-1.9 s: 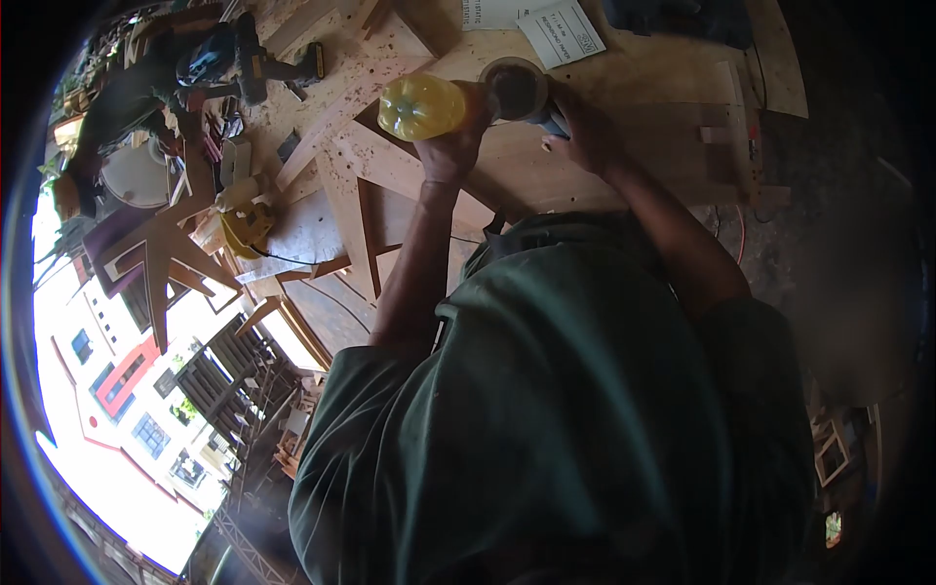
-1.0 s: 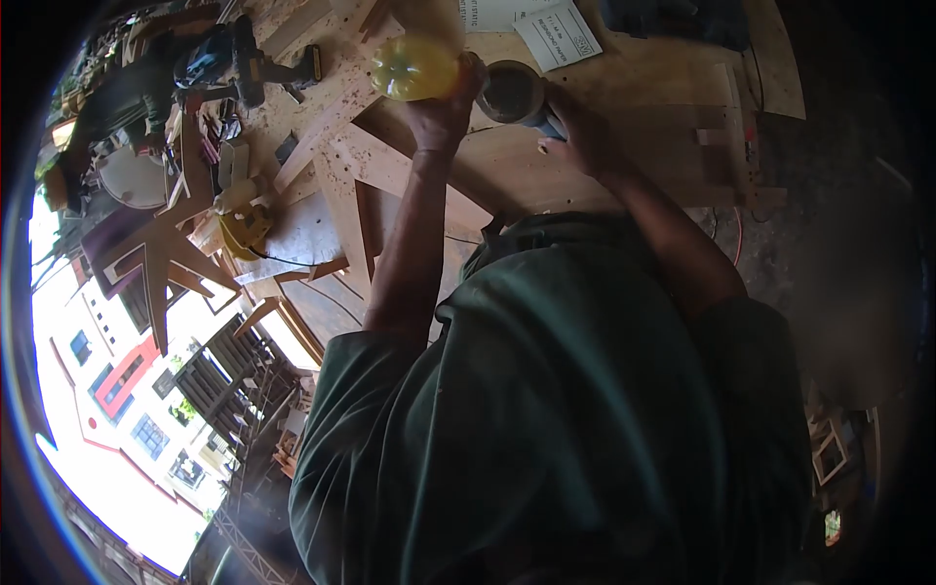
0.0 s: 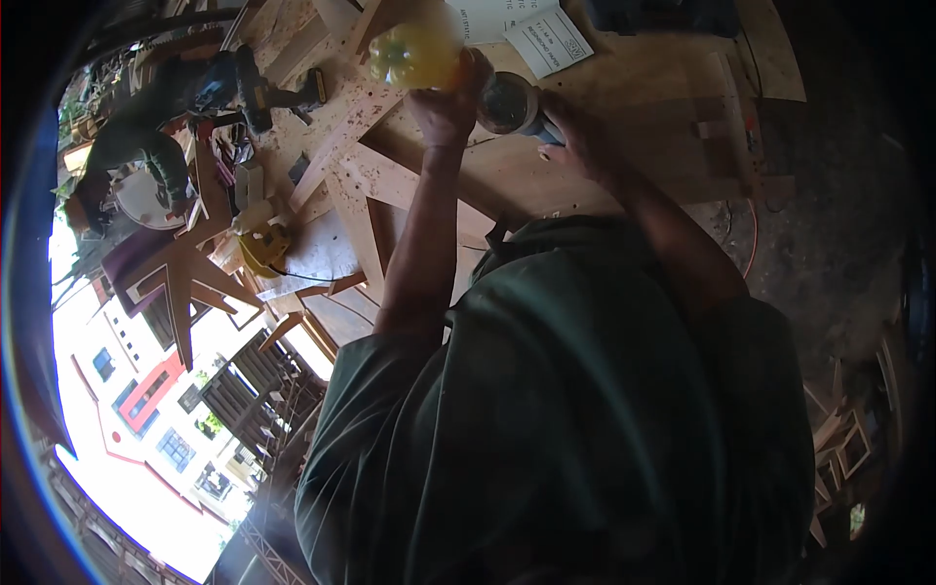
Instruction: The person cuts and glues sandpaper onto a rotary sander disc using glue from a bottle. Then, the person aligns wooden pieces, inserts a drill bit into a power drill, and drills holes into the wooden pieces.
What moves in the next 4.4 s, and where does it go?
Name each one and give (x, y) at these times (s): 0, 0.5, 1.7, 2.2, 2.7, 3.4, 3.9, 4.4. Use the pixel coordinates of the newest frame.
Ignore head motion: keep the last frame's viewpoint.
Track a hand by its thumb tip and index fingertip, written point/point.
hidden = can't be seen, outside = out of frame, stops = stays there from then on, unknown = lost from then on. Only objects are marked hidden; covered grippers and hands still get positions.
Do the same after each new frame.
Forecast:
plastic bottle of yellow glue: (421, 57) (482, 66) (477, 89) (482, 125) (423, 116) (411, 90) (442, 117) (409, 76)
left hand: (492, 64)/(476, 55) (526, 68)/(511, 50) (527, 110)/(504, 89) (523, 127)/(510, 107) (497, 122)/(474, 102) (483, 93)/(461, 81) (492, 112)/(473, 100) (481, 88)/(460, 76)

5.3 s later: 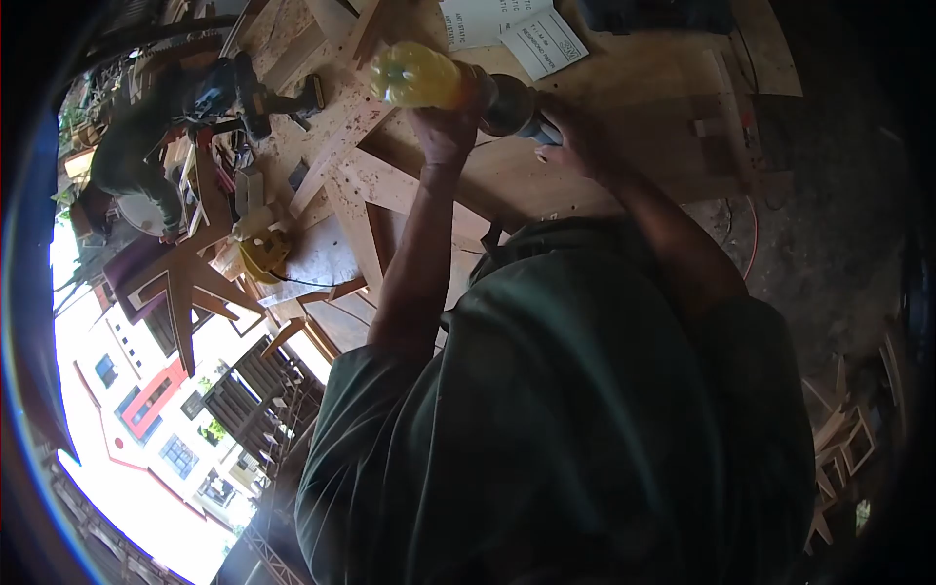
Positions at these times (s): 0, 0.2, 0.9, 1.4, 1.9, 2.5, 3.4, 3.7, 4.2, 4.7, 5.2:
plastic bottle of yellow glue: (426, 79) (483, 63) (506, 98) (462, 114) (488, 70) (521, 75) (429, 96) (429, 53) (410, 84) (465, 126) (436, 120)
blue rotary disc sander: (544, 130) (544, 131) (551, 135) (544, 131) (543, 131) (550, 135) (542, 130) (530, 114) (532, 126) stops
left hand: (501, 86)/(474, 67) (525, 74)/(504, 61) (544, 112)/(535, 93) (522, 135)/(508, 111) (536, 84)/(514, 64) (549, 93)/(533, 69) (485, 96)/(464, 84) (476, 64)/(458, 55) (474, 101)/(458, 93) (505, 122)/(481, 106) (506, 120)/(484, 101)

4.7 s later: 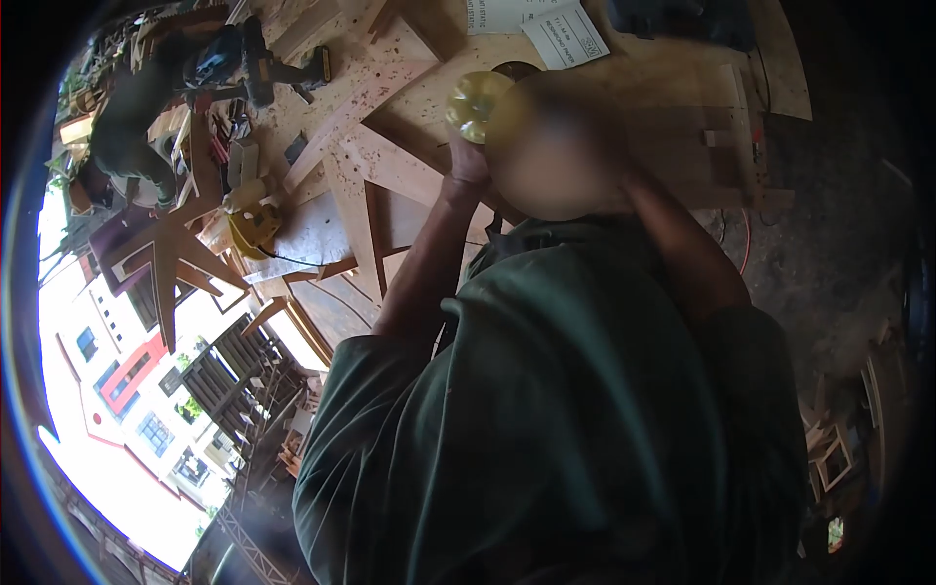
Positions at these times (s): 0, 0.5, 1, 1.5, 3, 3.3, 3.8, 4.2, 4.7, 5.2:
plastic bottle of yellow glue: (484, 108) (456, 99) (487, 112) (516, 43) (351, 192) (353, 205) (292, 107) (283, 114) (265, 97) (266, 75)
square sandpaper sheet with printed back: (566, 37) (566, 37) (566, 37) (566, 37) (556, 37) (552, 39) (422, 85) (399, 82) (390, 96) (383, 92)
blue rotary disc sander: (550, 120) (544, 117) (558, 122) (559, 121) (570, 135) stops
left hand: (526, 109)/(503, 90) (528, 107)/(508, 86) (537, 128)/(524, 108) (560, 88)/(536, 59) (361, 177)/(378, 161) (368, 188)/(379, 175) (369, 87)/(344, 74) (361, 90)/(337, 73) (359, 82)/(333, 67) (357, 62)/(331, 51)
right hand: (554, 140)/(549, 85) (557, 143)/(554, 89) (557, 142)/(551, 90) (552, 144)/(550, 90) (585, 49)/(622, 41) (585, 32)/(594, 28) (486, 57)/(493, 56) (462, 61)/(474, 59) (456, 73)/(471, 66) (450, 74)/(461, 57)

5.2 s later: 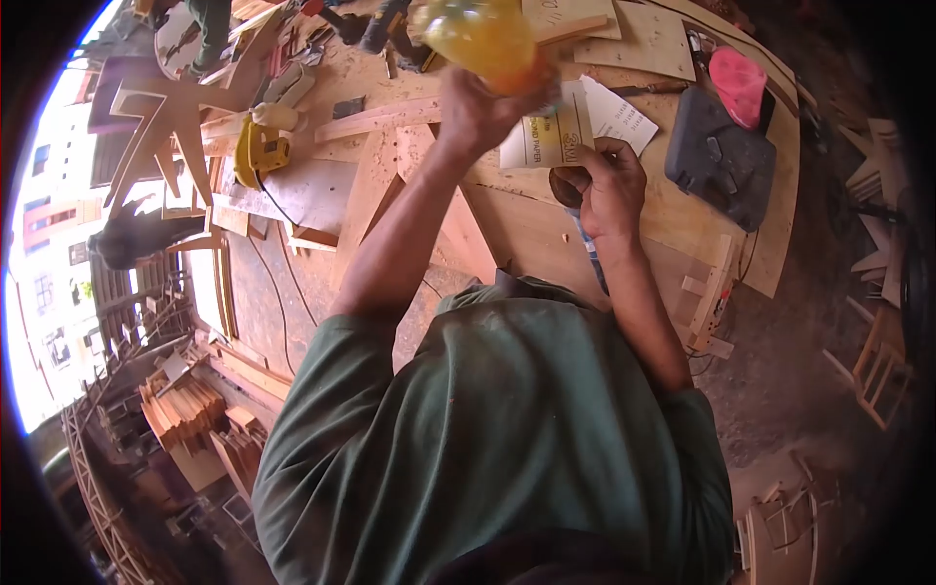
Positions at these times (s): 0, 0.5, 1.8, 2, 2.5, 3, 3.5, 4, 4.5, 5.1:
plastic bottle of yellow glue: (487, 41) (500, 64) (508, 77) (542, 137) (582, 106) (660, 110) (678, 88) (678, 102) stops
square sandpaper sheet with printed back: (547, 126) (577, 133) (585, 145) (603, 138) (664, 165) (762, 281) (718, 267) (663, 231) (582, 180) (586, 161)
left hand: (558, 96)/(542, 71) (569, 122)/(550, 93) (581, 121)/(567, 97) (596, 175)/(583, 149) (615, 148)/(604, 131) (661, 96)/(673, 109) (667, 73)/(686, 88) (619, 222)/(641, 196) (554, 198)/(544, 207) (571, 199)/(566, 157)
right hand: (579, 145)/(590, 138) (601, 137)/(587, 122) (616, 144)/(597, 137) (633, 144)/(616, 136) (694, 185)/(680, 170) (770, 314)/(769, 295) (731, 291)/(723, 275) (686, 233)/(668, 223) (623, 204)/(627, 204) (569, 216)/(583, 179)

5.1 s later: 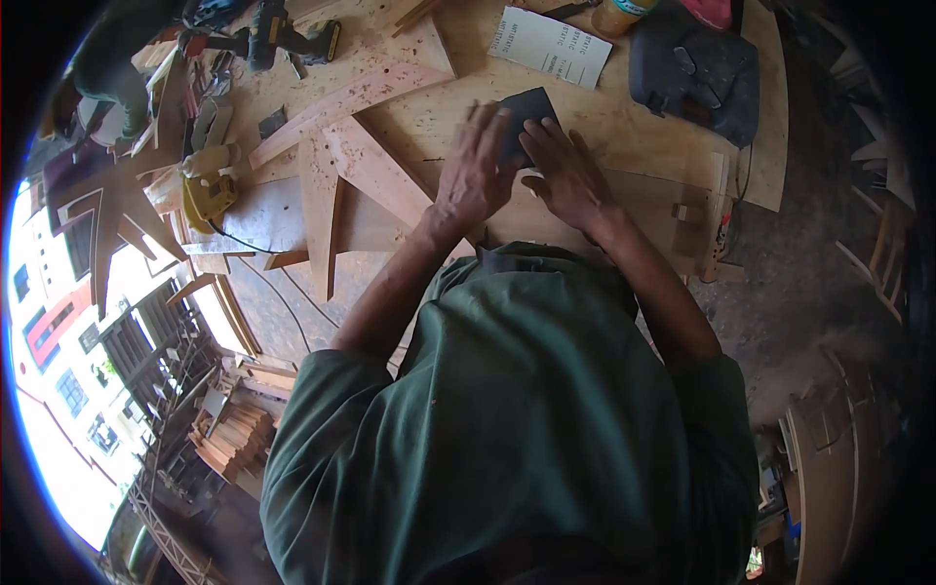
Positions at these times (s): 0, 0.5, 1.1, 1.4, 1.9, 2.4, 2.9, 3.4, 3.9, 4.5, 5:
square sandpaper sheet with printed back: (524, 123) (520, 134) (523, 138) (523, 141) (512, 140) (512, 137) (513, 136) (527, 130) (525, 126) (519, 129) (526, 134)
left hand: (523, 163)/(502, 118) (536, 188)/(547, 134) (538, 183)/(534, 128) (564, 187)/(533, 121) (569, 168)/(523, 110) (560, 171)/(522, 107) (568, 165)/(531, 102) (571, 143)/(519, 86) (579, 150)/(539, 99) (573, 164)/(545, 110) (577, 162)/(527, 97)
right hand: (527, 180)/(532, 133) (564, 213)/(581, 174) (580, 206)/(586, 175) (578, 205)/(583, 171) (576, 207)/(584, 172) (578, 204)/(584, 173) (575, 204)/(582, 178) (568, 205)/(579, 175) stops

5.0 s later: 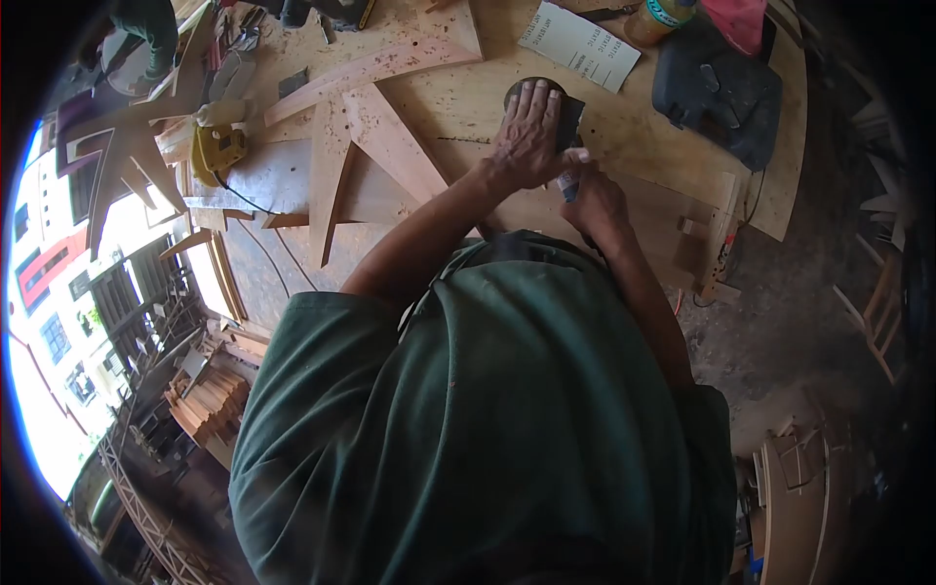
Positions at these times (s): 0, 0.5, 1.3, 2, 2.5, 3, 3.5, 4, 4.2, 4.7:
square sandpaper sheet with printed back: (546, 121) (549, 117) (544, 120) (552, 128) (527, 118) (532, 114) (549, 119) (531, 108) (549, 109) (533, 102)
left hand: (592, 155)/(551, 87) (595, 155)/(561, 81) (606, 150)/(556, 97) (587, 160)/(542, 97) (569, 157)/(528, 95) (585, 157)/(548, 93) (595, 161)/(567, 94) (582, 149)/(547, 83) (598, 153)/(560, 81) (588, 126)/(537, 70)

